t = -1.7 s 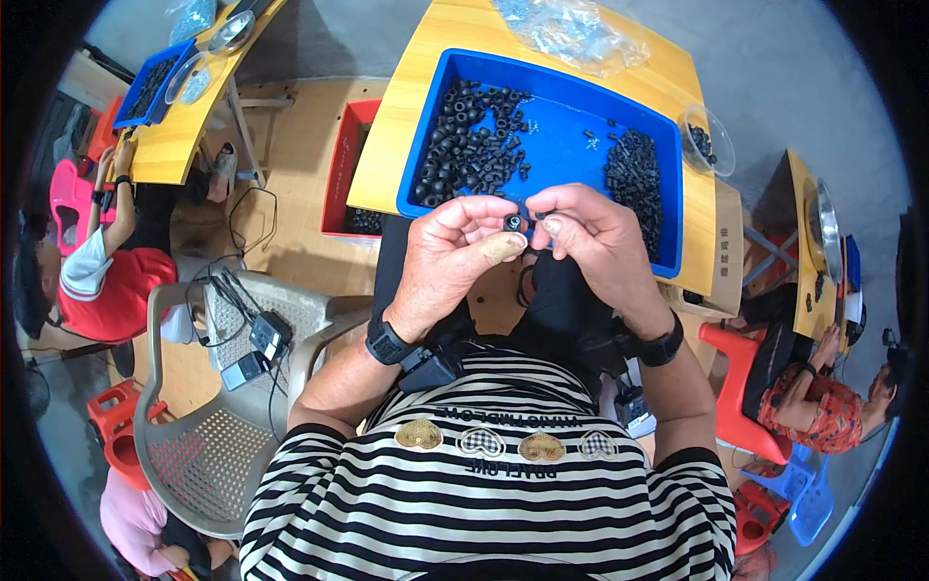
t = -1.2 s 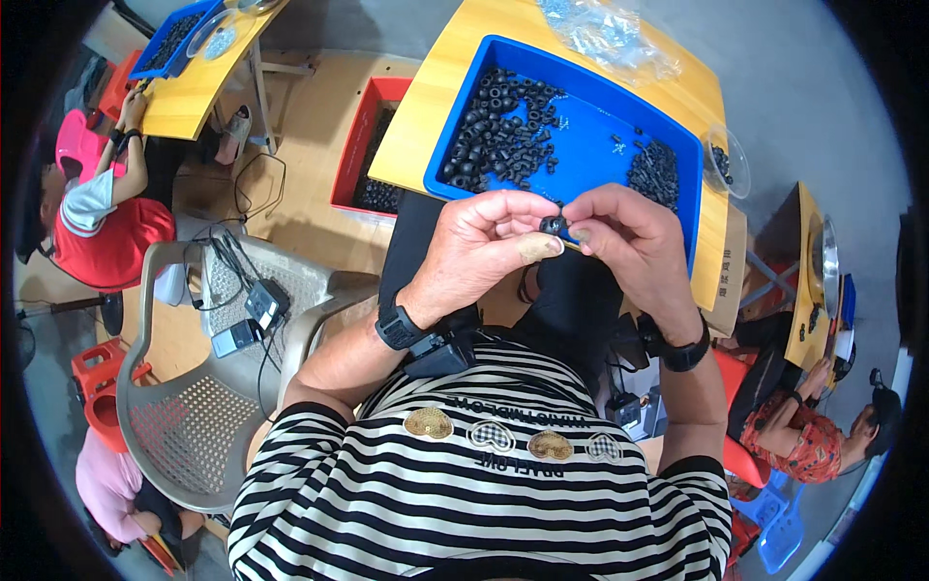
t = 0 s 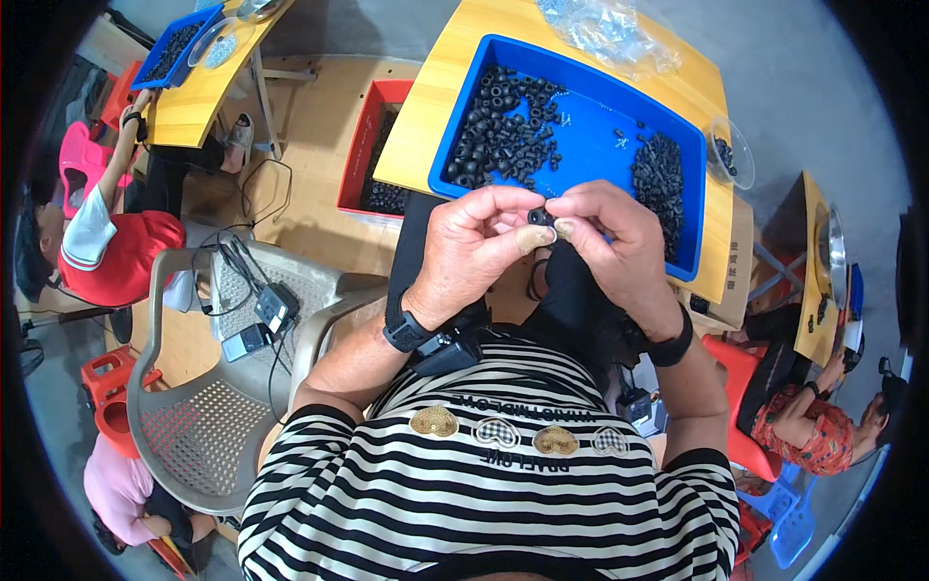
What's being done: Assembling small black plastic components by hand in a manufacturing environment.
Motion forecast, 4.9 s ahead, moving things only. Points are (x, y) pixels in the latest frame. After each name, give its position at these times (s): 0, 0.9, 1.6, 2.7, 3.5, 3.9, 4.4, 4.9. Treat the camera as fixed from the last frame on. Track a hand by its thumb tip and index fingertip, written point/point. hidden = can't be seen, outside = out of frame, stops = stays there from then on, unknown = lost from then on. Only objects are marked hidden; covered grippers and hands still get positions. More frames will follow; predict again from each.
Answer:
round black plastic cap: (537, 216) (540, 230) (539, 235) (549, 254) (547, 266) (557, 251) (555, 244) (551, 240)
left hand: (541, 236)/(539, 200) (542, 253)/(541, 215) (543, 248)/(544, 220) (555, 269)/(566, 239) (556, 296)/(571, 250) (567, 282)/(584, 238) (566, 279)/(573, 208) (569, 266)/(573, 208)
right hand: (562, 222)/(558, 208) (567, 230)/(560, 221) (560, 238)/(540, 202) (562, 255)/(548, 211) (565, 264)/(554, 219) (579, 249)/(571, 213) (560, 260)/(554, 229) (559, 247)/(545, 223)

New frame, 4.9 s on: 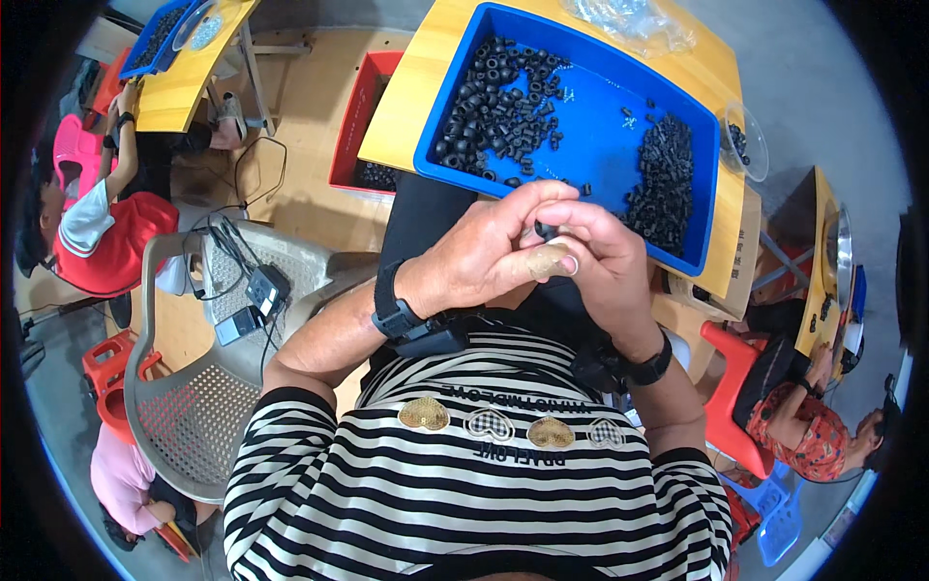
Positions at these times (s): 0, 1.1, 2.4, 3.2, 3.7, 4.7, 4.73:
round black plastic cap: (546, 229) (746, 154) hidden hidden hidden hidden hidden
round black plastic cap: hidden hidden hidden (509, 145) (525, 210) (508, 203) (508, 203)
left hand: (565, 258)/(572, 194) (559, 248)/(568, 226) (522, 242)/(525, 231) (502, 221)/(506, 202) (520, 224)/(534, 194) (510, 221)/(520, 184) (510, 220)/(520, 184)
right hand: (555, 239)/(540, 211) (749, 156)/(743, 148) (553, 164)/(542, 141) (518, 159)/(520, 143) (559, 217)/(558, 194) (558, 184)/(557, 177) (558, 185)/(558, 178)

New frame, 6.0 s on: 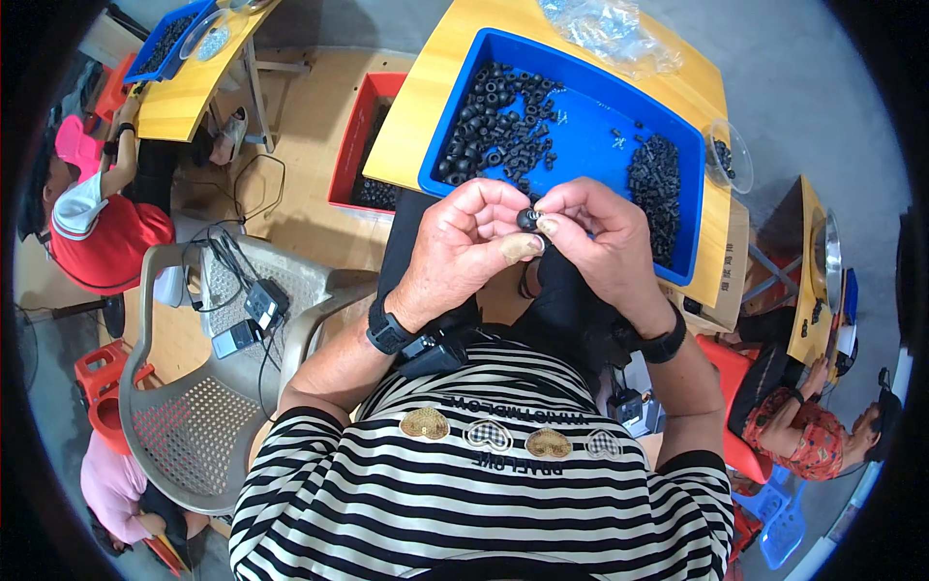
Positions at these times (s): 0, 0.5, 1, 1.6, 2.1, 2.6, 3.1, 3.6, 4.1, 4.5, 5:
round black plastic cap: (527, 219) (523, 221) (526, 221) (529, 226) (523, 222) (504, 206) (505, 210) (509, 215) (520, 222) (524, 233) (522, 242)
left hand: (533, 239)/(527, 205) (527, 238)/(528, 205) (524, 237)/(529, 203) (523, 242)/(536, 213) (515, 235)/(531, 208) (483, 203)/(521, 197) (482, 208)/(517, 206) (489, 216)/(520, 207) (521, 239)/(529, 210) (512, 240)/(527, 216) (508, 246)/(523, 223)
right hand: (548, 218)/(542, 208) (543, 224)/(539, 214) (549, 228)/(546, 213) (545, 230)/(549, 217) (557, 209)/(552, 193) (545, 219)/(542, 207) (523, 218)/(519, 196) (525, 225)/(517, 201) (533, 234)/(533, 214) (531, 247)/(537, 219) (525, 255)/(535, 232)

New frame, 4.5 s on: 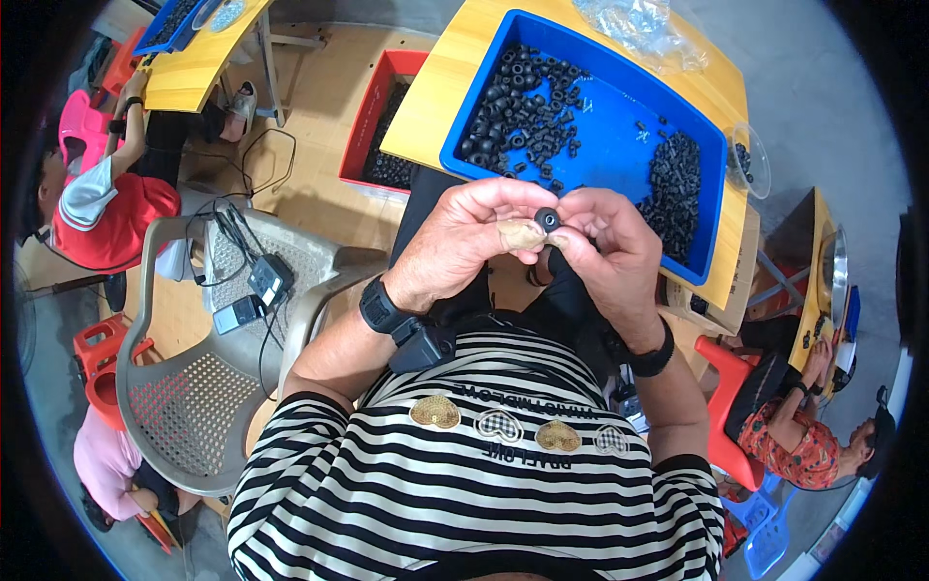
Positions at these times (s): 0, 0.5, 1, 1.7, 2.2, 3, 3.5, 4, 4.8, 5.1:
round black plastic cap: (547, 219) (545, 229) (557, 218) (560, 215) (544, 208) (546, 195) (555, 215) (556, 223) (544, 211) (543, 218)
left hand: (535, 226)/(552, 202) (530, 232)/(547, 209) (536, 229)/(551, 210) (511, 180)/(529, 181) (525, 196)/(537, 187) (526, 185)/(540, 178) (545, 229)/(554, 197) (548, 233)/(548, 213) (545, 234)/(548, 195) (546, 239)/(548, 204)
right hand: (553, 234)/(562, 206) (546, 242)/(559, 220) (562, 234)/(560, 200) (558, 229)/(570, 200) (546, 225)/(551, 196) (554, 195)/(543, 174) (567, 221)/(566, 206) (570, 226)/(567, 213) (582, 222)/(580, 208) (571, 227)/(579, 218)

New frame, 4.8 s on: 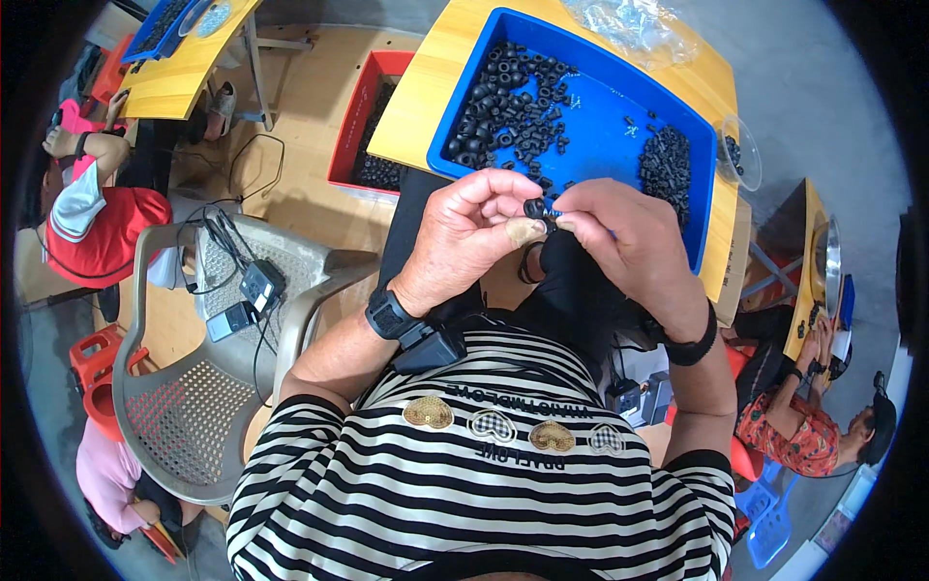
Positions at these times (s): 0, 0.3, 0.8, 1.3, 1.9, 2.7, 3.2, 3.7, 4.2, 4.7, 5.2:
round black plastic cap: (534, 209) (533, 215) (520, 217) (513, 220) (544, 213) (544, 214) (542, 217) (544, 224) (550, 242) (551, 252) (548, 245)
small black plastic insert: hidden hidden hidden (590, 191) (570, 200) (560, 208) (556, 214) (557, 226) (565, 244) (562, 253) (558, 247)
left hand: (536, 232)/(537, 192) (536, 237)/(538, 202) (521, 239)/(526, 203) (507, 238)/(516, 206) (537, 232)/(546, 197) (538, 240)/(548, 200) (540, 242)/(550, 203) (542, 248)/(552, 208) (550, 260)/(556, 230) (544, 259)/(557, 238) (548, 259)/(555, 227)
right hand: (572, 219)/(570, 205) (562, 224)/(570, 215) (568, 221)/(562, 205) (595, 201)/(592, 188) (579, 199)/(565, 183) (571, 218)/(566, 199) (568, 222)/(565, 204) (567, 232)/(564, 217) (571, 244)/(557, 217) (565, 256)/(549, 215) (558, 259)/(555, 213)

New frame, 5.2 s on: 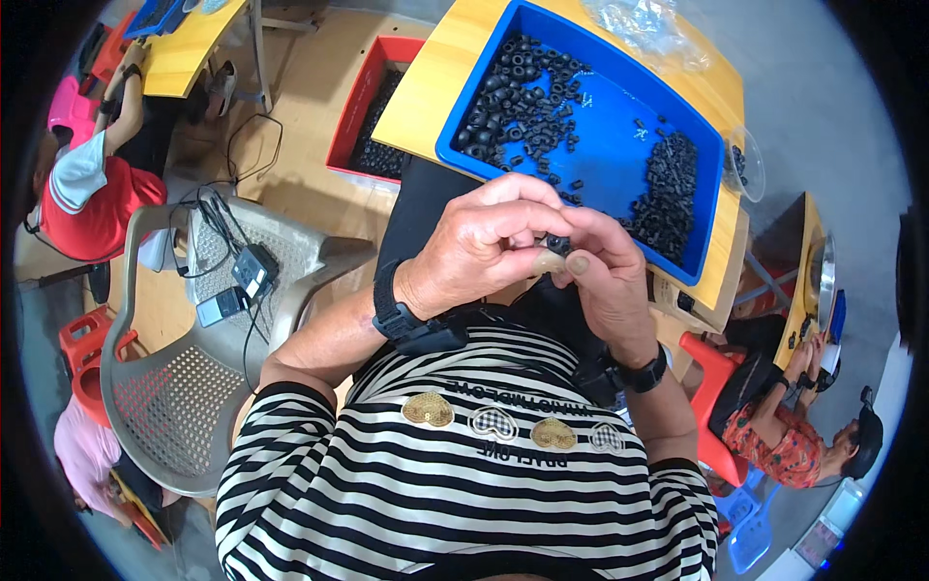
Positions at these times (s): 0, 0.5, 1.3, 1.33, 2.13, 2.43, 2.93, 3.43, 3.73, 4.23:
round black plastic cap: (556, 244) (557, 239) (558, 223) (557, 222) (547, 237) (552, 235) (546, 224) stops
small black plastic insert: (566, 247) (567, 243) (570, 234) (567, 235) (560, 241) (566, 238) (562, 225) stops
left hand: (554, 258)/(565, 226) (554, 249)/(569, 224) (555, 237)/(559, 212) (555, 236)/(558, 212) (551, 248)/(559, 223) (556, 250)/(565, 224) (552, 234)/(558, 213) (556, 239)/(559, 208) (552, 239)/(553, 205) (552, 243)/(550, 207)
right hand: (565, 258)/(564, 212) (564, 247)/(567, 227) (572, 244)/(573, 222) (571, 243)/(572, 221) (568, 236)/(558, 226) stops

